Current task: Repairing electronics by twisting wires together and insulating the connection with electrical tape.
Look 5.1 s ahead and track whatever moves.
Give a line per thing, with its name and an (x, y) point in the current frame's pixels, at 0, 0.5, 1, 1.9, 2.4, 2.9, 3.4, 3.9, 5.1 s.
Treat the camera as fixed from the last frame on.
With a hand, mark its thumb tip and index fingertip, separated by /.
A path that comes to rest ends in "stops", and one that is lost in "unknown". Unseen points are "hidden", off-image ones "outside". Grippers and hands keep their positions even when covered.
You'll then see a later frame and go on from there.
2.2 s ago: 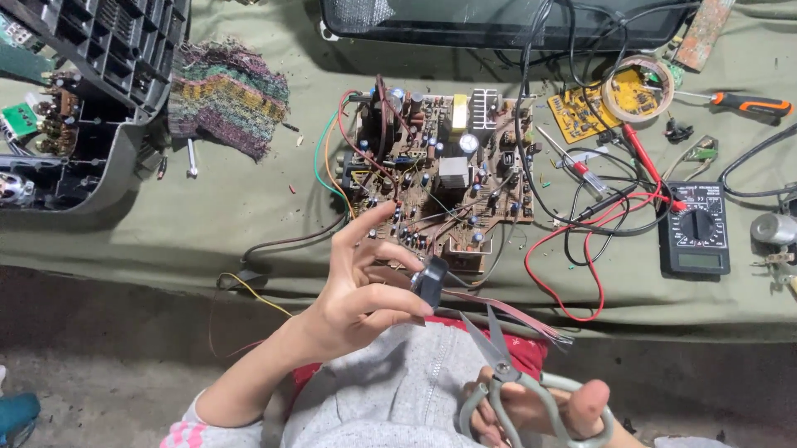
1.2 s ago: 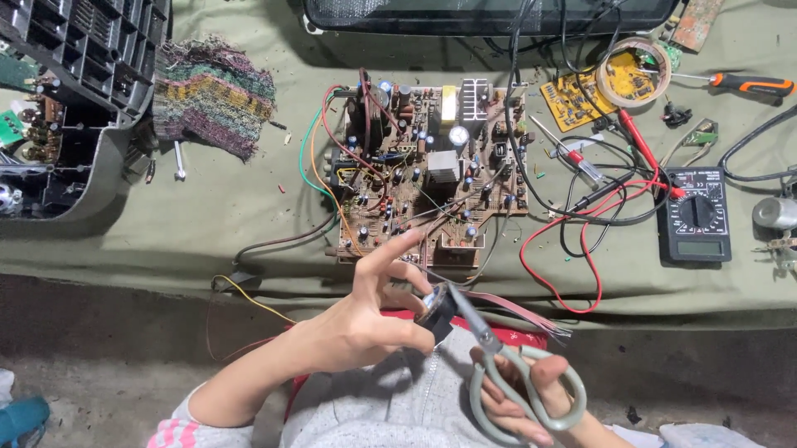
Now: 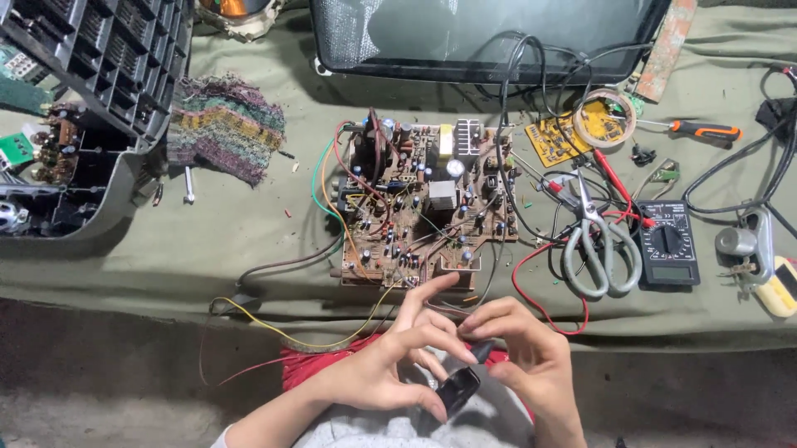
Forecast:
black electrical tape roll: (456, 391) (271, 220) (251, 230) stops
short piece of black tape: (482, 351) hidden hidden (420, 335) (419, 341) (420, 341) (428, 335) (427, 337) (438, 344)
spliced grey wire: (491, 281) (491, 281) (491, 281) (413, 316) (420, 320) (421, 318) (423, 317) (423, 320) (435, 326)
left hand: (444, 417)/(466, 358) (284, 236)/(251, 177) (383, 337)/(397, 321) (408, 329)/(408, 329) (417, 333)/(415, 329) (416, 331)/(415, 328) (423, 331)/(419, 326) (414, 328)/(424, 329) (423, 358)/(424, 338)
right hand: (486, 367)/(475, 338) (496, 331)/(487, 319) (450, 336)/(461, 290) (435, 350)/(426, 327) (435, 350)/(433, 331) (435, 347)/(432, 329) (436, 347)/(435, 335) (440, 355)/(438, 351) (458, 353)/(454, 346)

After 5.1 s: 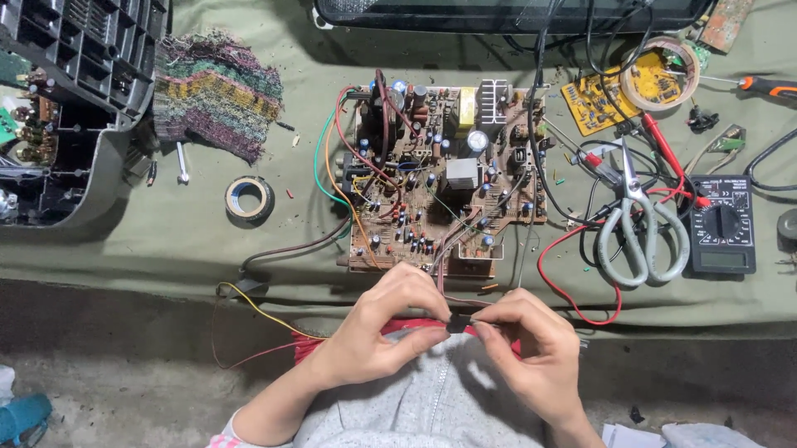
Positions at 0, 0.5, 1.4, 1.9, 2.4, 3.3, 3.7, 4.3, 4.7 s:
short piece of black tape: (458, 324) (466, 322) (460, 317) (453, 326) (465, 327) (454, 326) (436, 337) (452, 335) (455, 325)
spliced grey wire: (461, 321) (469, 322) (465, 321) (460, 333) (465, 327) (464, 325) (447, 334) (456, 335) (455, 324)
left hand: (442, 340)/(444, 319) (451, 336)/(467, 322) (453, 325)/(452, 294) (447, 332)/(433, 225) (452, 325)/(440, 301) (427, 314)/(444, 256) (427, 325)/(459, 272) (449, 344)/(435, 328) (446, 341)/(429, 358)
right hand: (479, 331)/(476, 325) (480, 331)/(477, 324) (473, 339)/(479, 323) (472, 343)/(467, 334) (475, 336)/(474, 335) (472, 336)/(472, 329) (463, 340)/(453, 330) (469, 342)/(468, 340) (467, 337)/(473, 344)

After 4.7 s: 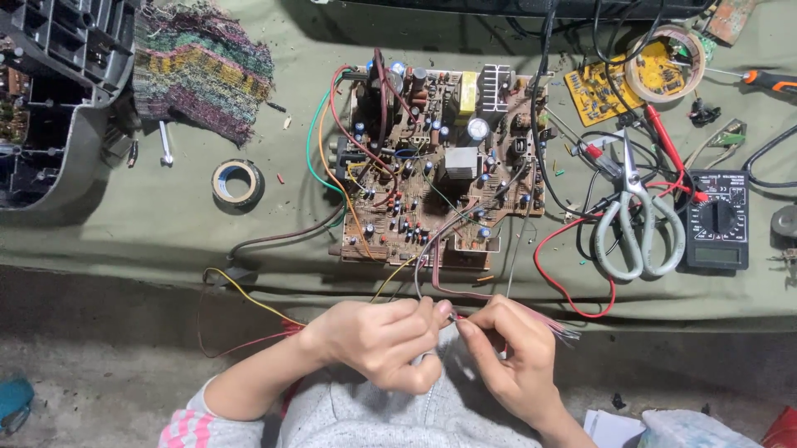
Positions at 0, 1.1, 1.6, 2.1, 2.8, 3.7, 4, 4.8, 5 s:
short piece of black tape: (451, 317) (442, 302) (446, 300) hidden hidden hidden hidden hidden hidden
spliced grey wire: (451, 316) (440, 302) (444, 300) (449, 318) (448, 315) (452, 321) (448, 316) (437, 303) (436, 310)
left hand: (441, 334)/(424, 352) (429, 310)/(444, 304) (448, 308)/(453, 299) (455, 320)/(448, 316) (448, 312)/(449, 288) (451, 319)/(463, 270) (454, 317)/(473, 314) (430, 295)/(447, 243) (426, 300)/(444, 251)
right hand: (462, 329)/(468, 336) (454, 314)/(454, 310) (456, 323)/(450, 321) (473, 329)/(464, 334) (457, 321)/(465, 322) (454, 333)/(464, 355) (450, 331)/(449, 336) (454, 325)/(453, 304) (442, 323)/(443, 310)

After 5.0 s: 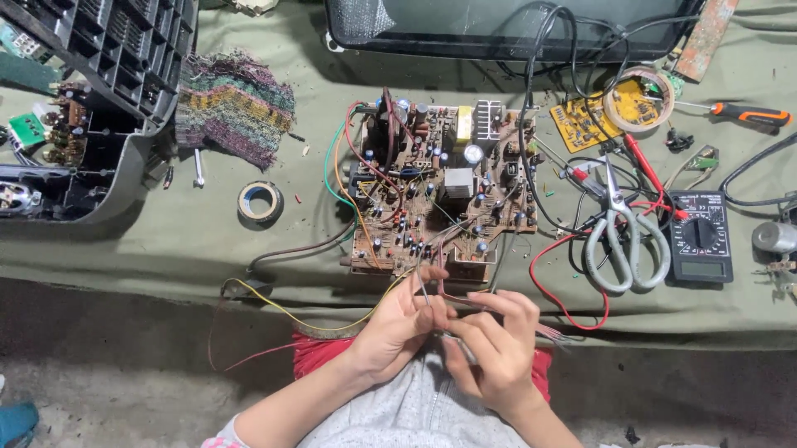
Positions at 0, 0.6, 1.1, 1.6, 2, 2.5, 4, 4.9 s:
spliced grey wire: (438, 324) (442, 321) (441, 325) (444, 339) (503, 335) (512, 251) hidden hidden
green wire: (325, 164) (325, 164) (325, 164) (325, 164) (325, 164) (313, 140) (366, 179) (419, 185)
dark red wire: (397, 119) (397, 119) (397, 119) (397, 119) (397, 119) (397, 119) (441, 155) (449, 169)
left hand: (429, 314)/(445, 272) (441, 314)/(450, 277) (443, 319)/(446, 297) (434, 353)/(451, 310) (306, 203)/(321, 165) (281, 216)/(293, 221) (371, 200)/(388, 200) (432, 224)/(434, 197)
right hand: (445, 337)/(445, 324) (446, 324)/(442, 316) (447, 340)/(441, 338) (454, 358)/(450, 366) (545, 356)/(533, 364) (450, 303)/(439, 277) (438, 214)/(441, 205) (445, 215)/(448, 202)

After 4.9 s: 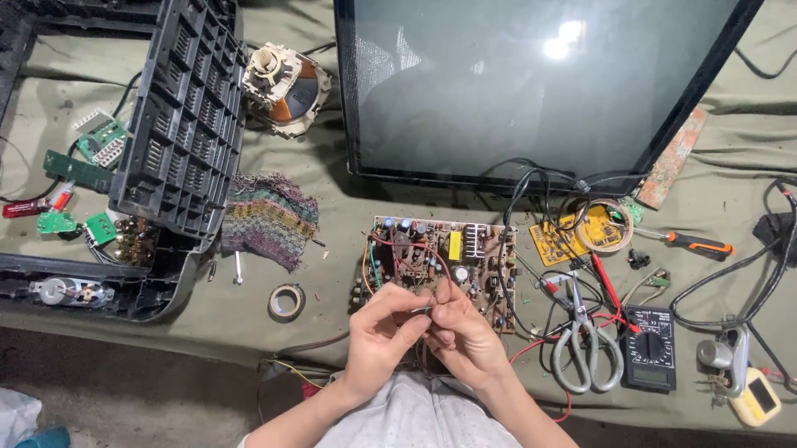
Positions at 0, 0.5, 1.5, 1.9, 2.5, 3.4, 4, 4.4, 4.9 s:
green wire: (416, 311) (423, 307) hidden hidden (410, 303) (415, 302) (410, 302) (425, 303) (437, 320)
dark red wire: (445, 268) (444, 260) (435, 258) (431, 259) (425, 254) (418, 255) (411, 251) (418, 262) (419, 267)
left hand: (427, 325)/(429, 304) (422, 310)/(431, 306) (440, 296)/(449, 294) (442, 306)/(435, 280) (440, 315)/(430, 280) (432, 317)/(402, 294) (432, 314)/(406, 292) (438, 312)/(420, 303) (447, 330)/(419, 324)
right hand: (438, 313)/(442, 299) (442, 310)/(444, 271) (454, 310)/(456, 297) (455, 313)/(452, 303) (459, 305)/(463, 298) (455, 314)/(463, 291) (447, 311)/(452, 300) (454, 315)/(457, 306) (463, 338)/(458, 323)

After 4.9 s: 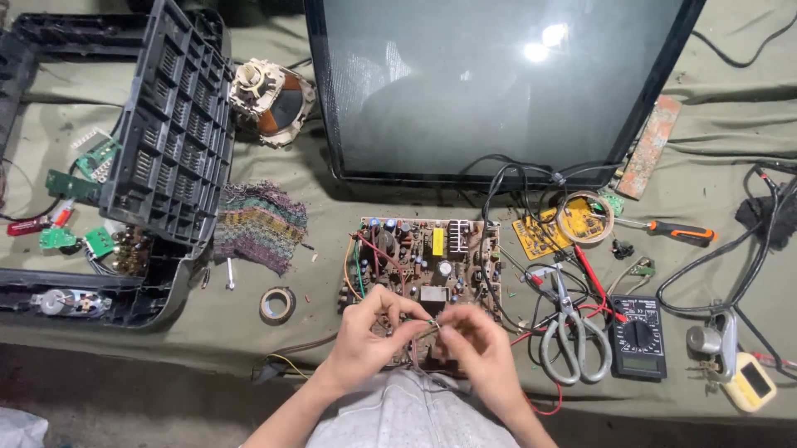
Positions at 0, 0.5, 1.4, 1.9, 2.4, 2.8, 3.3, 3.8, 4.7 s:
green wire: (411, 321) (412, 336) (414, 323) (420, 319) (423, 312) (423, 314) (417, 308) (426, 312) (427, 316)
left hand: (422, 329)/(393, 326) (421, 345)/(391, 340) (422, 332)/(387, 329) (429, 325)/(397, 333) (425, 319)/(394, 313) (428, 322)/(396, 318) (418, 316)/(386, 303) (427, 320)/(396, 315) (426, 323)/(396, 313)
right hand: (443, 337)/(438, 322) (444, 346)/(446, 334) (427, 352)/(453, 314) (441, 330)/(443, 331) (457, 329)/(463, 307) (445, 333)/(446, 332) (450, 327)/(456, 306) (446, 328)/(446, 344) (448, 331)/(446, 338)

